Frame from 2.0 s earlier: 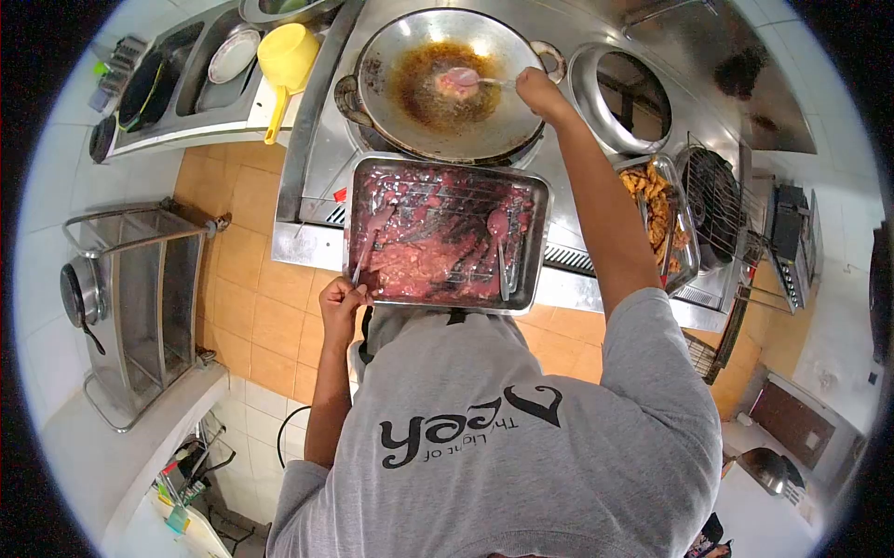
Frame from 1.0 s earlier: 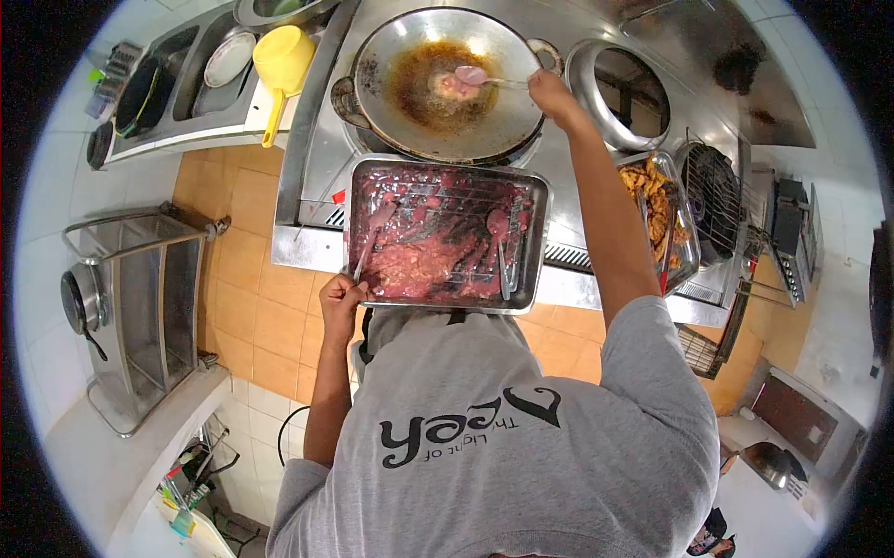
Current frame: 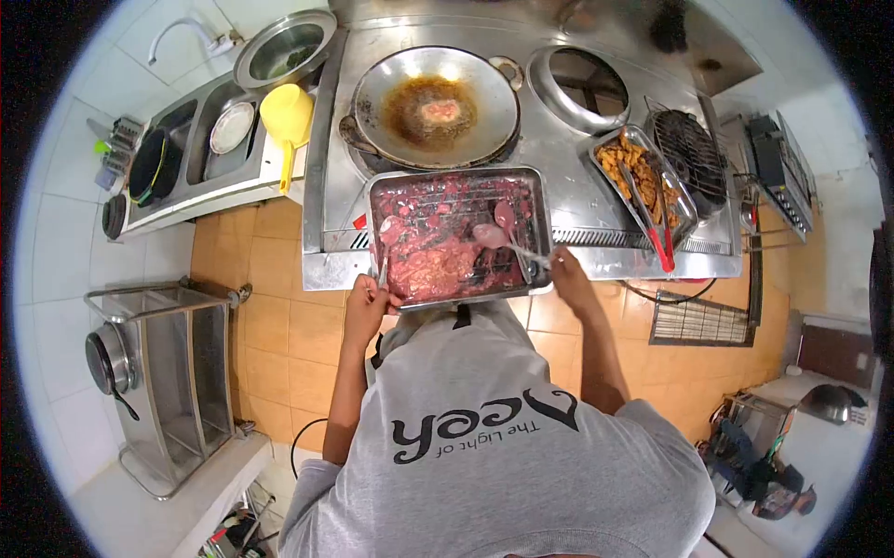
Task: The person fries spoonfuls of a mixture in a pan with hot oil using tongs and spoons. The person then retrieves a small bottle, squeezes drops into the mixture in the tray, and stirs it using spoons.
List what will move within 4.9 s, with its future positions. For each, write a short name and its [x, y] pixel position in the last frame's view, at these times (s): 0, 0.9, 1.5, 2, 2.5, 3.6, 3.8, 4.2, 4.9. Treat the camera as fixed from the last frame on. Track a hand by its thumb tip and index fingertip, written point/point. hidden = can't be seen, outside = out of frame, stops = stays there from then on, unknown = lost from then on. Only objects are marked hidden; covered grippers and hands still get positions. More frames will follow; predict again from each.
metal spoon: [508, 244] [495, 251] [495, 251] [495, 251] [495, 251] [528, 265] [522, 273] [518, 276] [459, 269]
left hand: [385, 287]/[377, 288] [402, 309]/[377, 314] [447, 362]/[453, 363] [477, 404]/[476, 401] [511, 461]/[515, 459] [426, 442]/[430, 441] [384, 394]/[387, 393] [384, 321]/[388, 336] [457, 286]/[462, 295]
right hand: [551, 263]/[550, 261] [550, 277]/[544, 259] [658, 260]/[655, 257] [587, 357]/[577, 354] [529, 260]/[527, 250] [550, 273]/[548, 275] [541, 295]/[543, 296] [533, 299]/[534, 287] [478, 295]/[484, 290]

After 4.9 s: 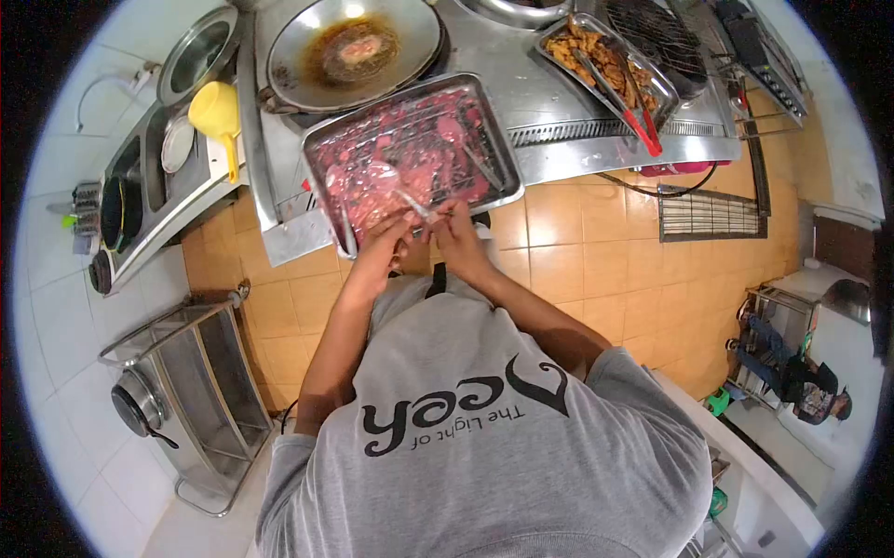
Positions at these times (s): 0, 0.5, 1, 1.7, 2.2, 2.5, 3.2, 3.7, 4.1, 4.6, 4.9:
metal spoon: [405, 197] [425, 184] [379, 199] [369, 199] [386, 196] [396, 203] [393, 204] [385, 207] stops
metal spoon: [465, 148] [465, 148] [465, 149] [463, 146] [437, 173] [441, 165] [430, 170] [424, 177] [419, 185] [426, 185] [430, 177]
left hand: [407, 216]/[418, 224] [436, 201]/[440, 203] [390, 215]/[393, 216] [376, 221]/[382, 221] [383, 221]/[388, 225] [392, 228]/[397, 233] [388, 230]/[392, 235] [381, 231]/[386, 236] stops
right hand: [433, 219]/[439, 213] [455, 204]/[460, 187] [502, 182]/[510, 176] [499, 165]/[500, 155] [473, 191]/[458, 176] [471, 188]/[456, 169] [474, 185]/[462, 169] [470, 187]/[458, 172] [466, 190]/[452, 177] [466, 192]/[452, 177] [469, 187]/[458, 173]

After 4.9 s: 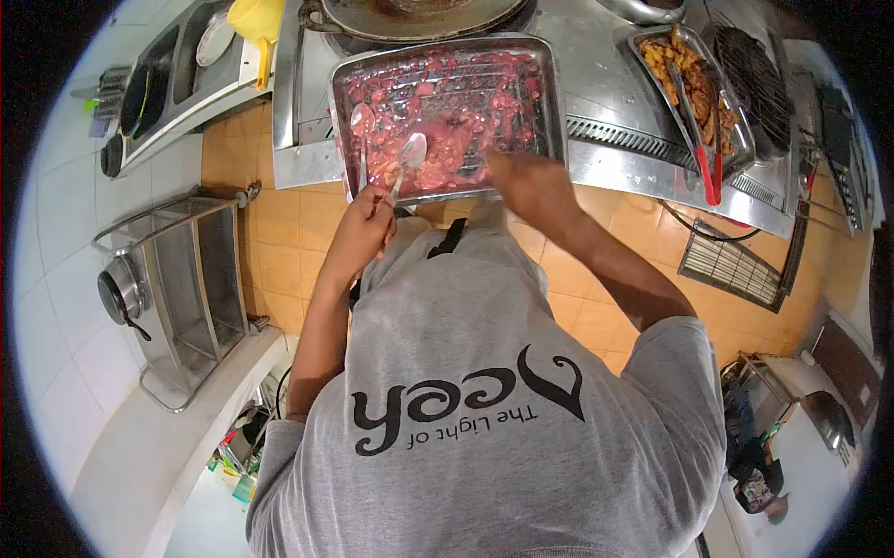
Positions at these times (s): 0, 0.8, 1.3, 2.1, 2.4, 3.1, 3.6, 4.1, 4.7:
metal spoon: [404, 167] [403, 147] [402, 161] [417, 154] [404, 152] [195, 132] hidden hidden hidden
metal spoon: [465, 144] [470, 131] [455, 126] [493, 122] [481, 124] [515, 143] [506, 138] [511, 135] hidden
left hand: [391, 196]/[393, 200] [382, 190]/[382, 185] [384, 200]/[385, 196] [397, 194]/[397, 192] [388, 200]/[389, 196] [199, 145]/[202, 146] [193, 135]/[202, 131] [323, 304]/[333, 303] [326, 358]/[334, 352]
right hand: [504, 171]/[496, 152] [508, 158]/[513, 159] [508, 163]/[504, 152] [532, 158]/[529, 151] [521, 152]/[521, 150] [524, 169]/[525, 170] [521, 165]/[525, 169] [529, 163]/[547, 132] [456, 190]/[442, 160]

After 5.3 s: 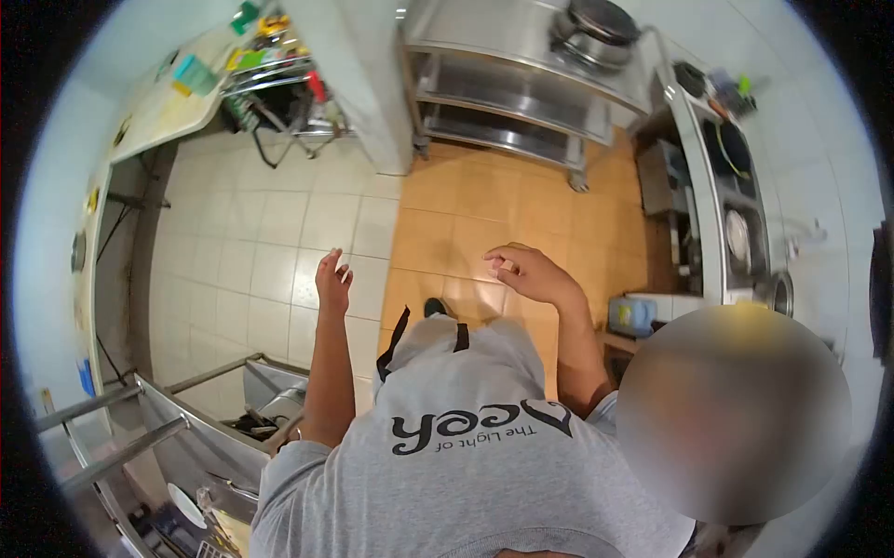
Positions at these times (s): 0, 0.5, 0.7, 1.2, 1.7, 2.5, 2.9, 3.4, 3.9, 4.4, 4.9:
small dark bottle with yellow label: hidden hidden hidden hidden [279, 4] [357, 274] [579, 420] [676, 455] [694, 466] [686, 464] [690, 460]
small white bottle cap: hidden hidden hidden hidden outside [353, 252] [598, 416] [694, 449] [707, 462] [714, 435] [700, 421]
left hand: [333, 253]/[335, 253] [259, 118]/[261, 121] [257, 68]/[255, 69] [316, 27]/[323, 24] [275, 1]/outside [339, 269]/[357, 247] [586, 415]/[600, 417] [691, 455]/[694, 446] [704, 465]/[708, 463] [716, 438]/[709, 433] [705, 423]/[693, 421]
right hand: [495, 274]/[492, 260] [407, 140]/[411, 136] [315, 96]/[318, 93] [291, 98]/[299, 97] [264, 87]/[276, 81] [336, 260]/[355, 263] [564, 398]/[572, 396] [667, 442]/[668, 438] [683, 463]/[685, 451] [685, 466]/[684, 460] [688, 462]/[686, 460]

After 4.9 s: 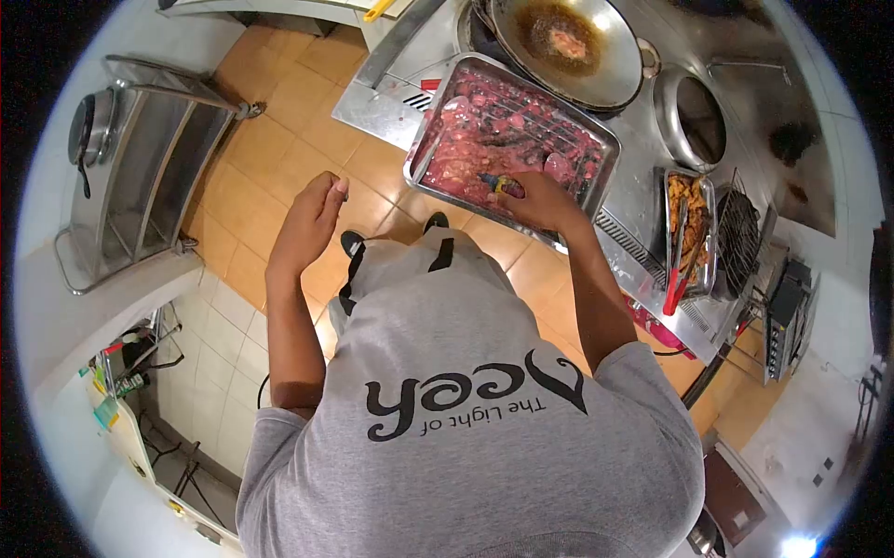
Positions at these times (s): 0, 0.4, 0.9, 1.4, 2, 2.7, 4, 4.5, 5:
small dark bottle with yellow label: [504, 186] [508, 184] [508, 185] [504, 179] [174, 374] [116, 413] [84, 407] [72, 354] hidden
small white bottle cap: [344, 186] [326, 185] [320, 200] [306, 216] [158, 376] [114, 417] [82, 405] [69, 352] hidden
left hand: [344, 182]/[336, 199] [327, 182]/[322, 199] [319, 192]/[317, 210] [313, 218]/[313, 218] [161, 381]/[155, 371] [112, 418]/[112, 411] [82, 406]/[82, 402] [69, 353]/[68, 349] [83, 326]/[81, 323]
right hand: [494, 197]/[505, 189] [495, 200]/[503, 190] [496, 199]/[513, 197] [485, 193]/[493, 183] [184, 383]/[177, 364] [119, 417]/[123, 415] [83, 410]/[91, 412] [97, 386]/[100, 380] [112, 385]/[115, 377]

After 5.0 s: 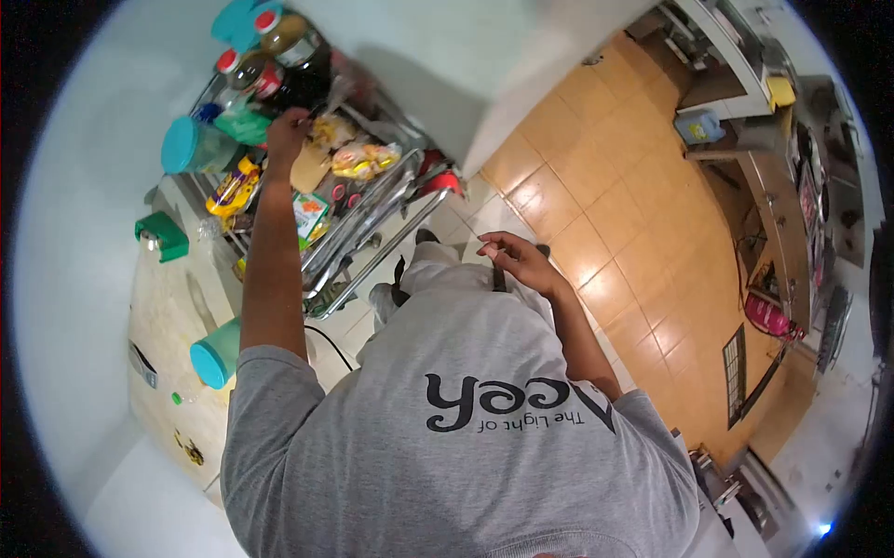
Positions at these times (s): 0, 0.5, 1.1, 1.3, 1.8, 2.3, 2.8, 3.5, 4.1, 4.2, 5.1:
left hand: [308, 122]/[305, 113] [402, 194]/[378, 189] [689, 150]/[688, 146] [745, 155]/[743, 151] [803, 177]/[798, 171] [807, 201]/[806, 197] [800, 192]/[798, 191] [808, 189]/[807, 186] stops
right hand: [489, 252]/[483, 241] [691, 257]/[678, 247] [772, 265]/[767, 260] [790, 260]/[786, 257] [820, 240]/[821, 240] [812, 232]/[811, 231] [812, 227]/[812, 225] [811, 217]/[811, 215] [815, 222]/[814, 221] [812, 217]/[812, 217] [815, 225]/[815, 220]

